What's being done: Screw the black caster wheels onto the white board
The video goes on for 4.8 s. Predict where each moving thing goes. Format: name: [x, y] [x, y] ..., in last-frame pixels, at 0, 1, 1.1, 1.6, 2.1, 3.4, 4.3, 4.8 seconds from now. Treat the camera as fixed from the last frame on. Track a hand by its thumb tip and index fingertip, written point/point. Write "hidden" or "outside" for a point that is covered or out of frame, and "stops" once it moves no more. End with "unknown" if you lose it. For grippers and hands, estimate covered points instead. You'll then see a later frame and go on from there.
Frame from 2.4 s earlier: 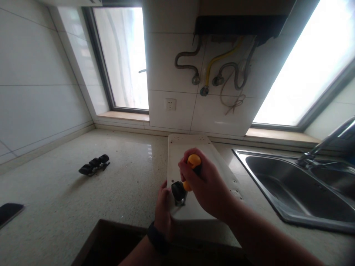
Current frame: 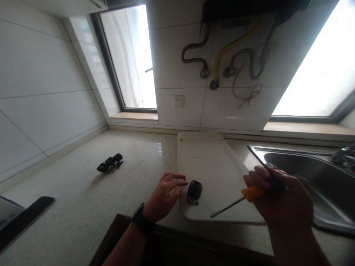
yellow and black screwdriver: [254, 193] [258, 197] [258, 197] [263, 202] [262, 203] [243, 199] [235, 200] [239, 206]
small screw: hidden hidden hidden hidden hidden [177, 192] [181, 198] [182, 198]
left hand: [181, 187]/[191, 184] [117, 169]/[117, 165] [115, 171]/[114, 167] [118, 169]/[118, 168] [117, 170]/[119, 169] [174, 190]/[171, 188] [178, 198]/[177, 196] [181, 199]/[179, 196]
right hand: [272, 172]/[273, 175] [276, 181]/[270, 181] [274, 179]/[268, 180] [281, 181]/[277, 180] [277, 183]/[275, 184] [268, 185]/[263, 188] [264, 188]/[258, 190] [280, 204]/[274, 203]

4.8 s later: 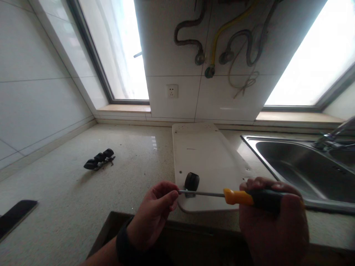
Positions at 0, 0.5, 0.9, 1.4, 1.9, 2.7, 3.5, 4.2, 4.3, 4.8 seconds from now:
yellow and black screwdriver: [240, 197] [239, 185] [224, 185] [211, 181] [195, 181] [199, 181] [197, 176] [198, 178] [199, 178] [196, 180]
small screw: [179, 192] [187, 195] [186, 194] [186, 195] hidden hidden hidden hidden hidden hidden
left hand: [179, 194]/[176, 191] [175, 189]/[173, 196] [178, 191]/[180, 201] [178, 191]/[181, 200] [176, 185]/[177, 191] [201, 184]/[192, 184] [197, 190]/[190, 183] [198, 191]/[189, 189] [195, 188]/[192, 187] [195, 190]/[189, 189]
right hand: [283, 194]/[277, 192] [273, 167]/[271, 164] [246, 167]/[250, 163] [220, 166]/[227, 158] [193, 175]/[181, 157] [199, 166]/[182, 147] [186, 172]/[194, 147] [185, 170]/[198, 150] [198, 166]/[185, 147] [191, 174]/[183, 150]

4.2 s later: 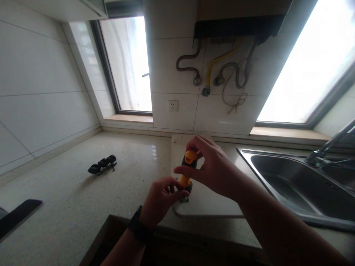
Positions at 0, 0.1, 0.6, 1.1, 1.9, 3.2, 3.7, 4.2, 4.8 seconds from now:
yellow and black screwdriver: [186, 176] [186, 175] [184, 177] [184, 176] [183, 177] [182, 178] [180, 183] [176, 179] [176, 182]
left hand: [189, 193]/[182, 192] [187, 191]/[185, 190] [187, 192]/[182, 192] [188, 195]/[182, 191] [187, 191]/[184, 193] [170, 192]/[182, 204] [170, 191]/[182, 207] [168, 192]/[180, 209] [171, 194]/[185, 213]
right hand: [176, 169]/[187, 155] [186, 166]/[177, 152] [180, 172]/[176, 155] [177, 169]/[190, 154] [187, 169]/[171, 152] [184, 170]/[179, 155] [185, 191]/[179, 168] [166, 156]/[167, 161] [180, 179]/[161, 167]

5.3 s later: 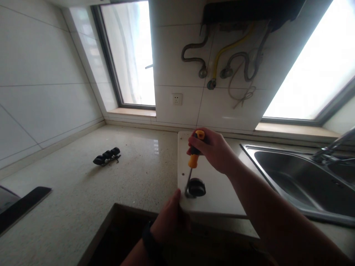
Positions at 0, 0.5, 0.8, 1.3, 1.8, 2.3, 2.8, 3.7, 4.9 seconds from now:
yellow and black screwdriver: [194, 159] [205, 168] [204, 178] [203, 180] [196, 184] [194, 183] [195, 184] [199, 177] [194, 180]
white board: [211, 175] [216, 179] [215, 185] [215, 191] [214, 183] [212, 173] stops
left hand: [177, 188]/[189, 209] [183, 190]/[195, 211] [184, 190]/[195, 213] [184, 191]/[194, 215] unknown
right hand: [186, 143]/[190, 144] [202, 149]/[204, 144] [203, 170]/[203, 158] [206, 176]/[204, 164] [197, 186]/[189, 169] [194, 181]/[180, 160] [195, 183]/[182, 160] [193, 169]/[199, 155] [192, 172]/[191, 161]

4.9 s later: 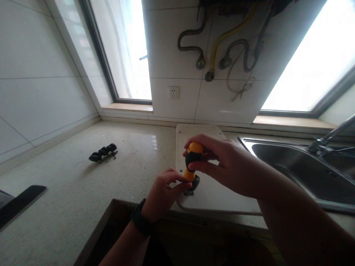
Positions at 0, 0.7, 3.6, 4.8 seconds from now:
yellow and black screwdriver: [190, 171] [198, 171] [296, 223] [255, 177]
white board: [207, 179] [210, 179] [215, 170] [191, 162]
left hand: [192, 184]/[190, 183] [176, 180]/[186, 199] [185, 148]/[186, 148] [170, 167]/[159, 163]
right hand: [189, 164]/[187, 152] [194, 169]/[192, 159] [275, 205]/[274, 199] [238, 153]/[239, 155]

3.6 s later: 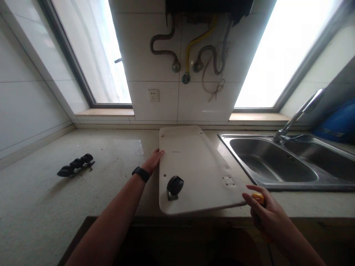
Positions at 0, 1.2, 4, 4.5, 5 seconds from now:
yellow and black screwdriver: [260, 207] [229, 170] hidden [236, 205] [231, 214]
white board: [193, 168] [171, 164] [169, 166] stops
small screw: hidden hidden hidden [88, 170] [130, 184]
left hand: [165, 150]/[167, 150] [149, 172]/[139, 169] [91, 171]/[91, 171] [87, 172]/[87, 172] [129, 185]/[130, 186]
right hand: [242, 194]/[244, 188] [213, 149]/[215, 151] unknown

